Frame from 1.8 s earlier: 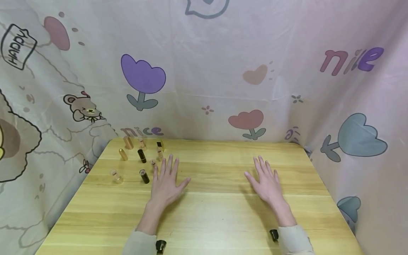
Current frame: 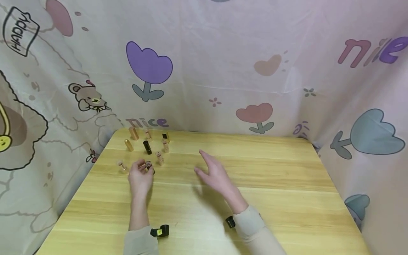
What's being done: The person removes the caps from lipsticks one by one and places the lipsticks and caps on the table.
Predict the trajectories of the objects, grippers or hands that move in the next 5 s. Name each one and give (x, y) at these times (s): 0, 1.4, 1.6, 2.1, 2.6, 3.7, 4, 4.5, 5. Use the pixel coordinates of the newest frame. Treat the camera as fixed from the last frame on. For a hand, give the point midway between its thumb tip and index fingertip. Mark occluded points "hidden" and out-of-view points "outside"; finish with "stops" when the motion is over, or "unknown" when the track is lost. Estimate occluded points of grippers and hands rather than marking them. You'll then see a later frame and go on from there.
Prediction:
black lipstick: (152, 170) (167, 166) (172, 166) (178, 164) (179, 165) (185, 163) (194, 160) (208, 148) (231, 135)
smoky gray lipstick cap: (149, 165) (160, 162) (164, 161) (169, 160) (170, 160) (163, 159) (161, 155) (174, 148) (195, 132)
left hand: (141, 165) (155, 162) (158, 160) (164, 160) (165, 160) (157, 158) (152, 155) (169, 148) (192, 131)
right hand: (193, 160) (167, 162) (167, 165) (170, 165) (171, 166) (182, 166) (190, 163) (203, 150) (227, 137)

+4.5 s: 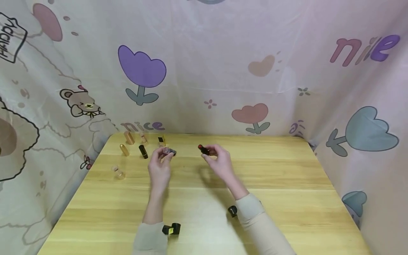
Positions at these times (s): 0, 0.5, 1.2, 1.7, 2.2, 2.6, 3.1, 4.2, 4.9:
black lipstick: (204, 150) (228, 136) (234, 132) stops
smoky gray lipstick cap: (170, 152) (191, 135) (207, 134) stops
left hand: (165, 151) (188, 134) (203, 132) (203, 134) (204, 136) (200, 133) (190, 131) (146, 149) (150, 159)
right hand: (199, 153) (223, 138) (230, 135) (229, 137) (229, 138) (229, 137) (229, 138) (230, 129) (208, 132)

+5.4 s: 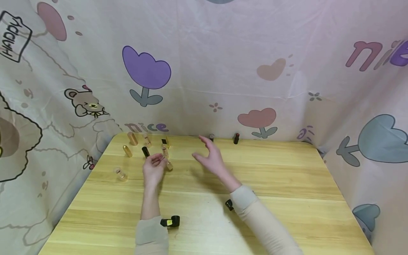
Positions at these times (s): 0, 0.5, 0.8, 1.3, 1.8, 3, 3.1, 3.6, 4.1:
rose gold lipstick: (168, 164) (185, 160) (195, 159) (202, 160) (202, 161) (228, 146) (232, 143) (238, 140) (239, 144)
clear lipstick cap: (164, 158) (180, 156) (188, 156) (195, 156) (194, 156) (198, 145) (201, 143) (207, 139) (212, 143)
left hand: (159, 157) (172, 153) (180, 153) (187, 153) (187, 153) (195, 143) (198, 143) (204, 140) (208, 144)
right hand: (192, 146) (186, 154) (188, 158) (193, 161) (194, 161) (224, 149) (227, 147) (233, 142) (234, 147)

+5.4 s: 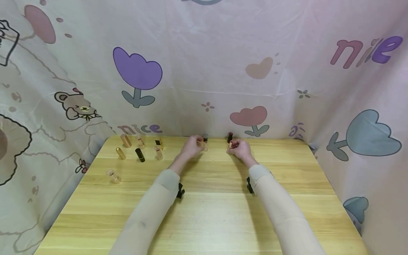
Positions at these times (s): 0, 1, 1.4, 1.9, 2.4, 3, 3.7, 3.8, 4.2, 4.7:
rose gold lipstick: (159, 155) hidden hidden (159, 153) (163, 155) (180, 152) (197, 153) stops
clear lipstick cap: (158, 149) (158, 149) (158, 149) (156, 149) (159, 150) (174, 149) (190, 150) stops
left hand: (199, 144) (157, 139) (152, 144) (153, 148) (154, 148) (168, 146) (182, 147) stops
right hand: (226, 150) (226, 149) (227, 145) (222, 139) (205, 140) (193, 144) (189, 153) (190, 154) (191, 155) (193, 156)

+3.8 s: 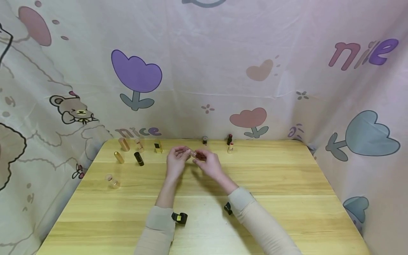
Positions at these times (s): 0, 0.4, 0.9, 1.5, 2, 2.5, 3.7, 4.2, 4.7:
rose gold lipstick: (198, 156) (198, 157) (199, 157) (209, 154) (226, 152) (231, 156) (232, 160) stops
clear lipstick cap: (191, 152) (192, 153) (193, 153) (182, 149) (198, 149) (205, 154) (207, 159) stops
left hand: (183, 150) (183, 150) (181, 150) (177, 148) (195, 150) (202, 155) (203, 161) (190, 150) (159, 143)
right hand: (190, 156) (191, 157) (193, 159) (205, 157) (220, 155) (227, 159) (228, 163) (228, 163) (230, 157)

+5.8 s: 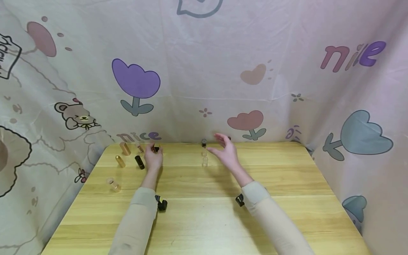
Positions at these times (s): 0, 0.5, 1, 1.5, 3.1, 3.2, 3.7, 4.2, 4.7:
square gold lipstick: (158, 153) (164, 154) (175, 153) (189, 153) (193, 155) (202, 154) (226, 155) (234, 161) (235, 167)
square gold cap with black top: (156, 149) (158, 150) (168, 150) (179, 151) (180, 152) (167, 151) (174, 152) (193, 158) (201, 168)
left hand: (151, 146) (153, 147) (162, 148) (173, 150) (173, 152) (164, 151) (172, 152) (192, 160) (200, 170)
right hand: (208, 142) (194, 142) (186, 144) (181, 151) (194, 156) (201, 156) (220, 156) (229, 163) (229, 170)

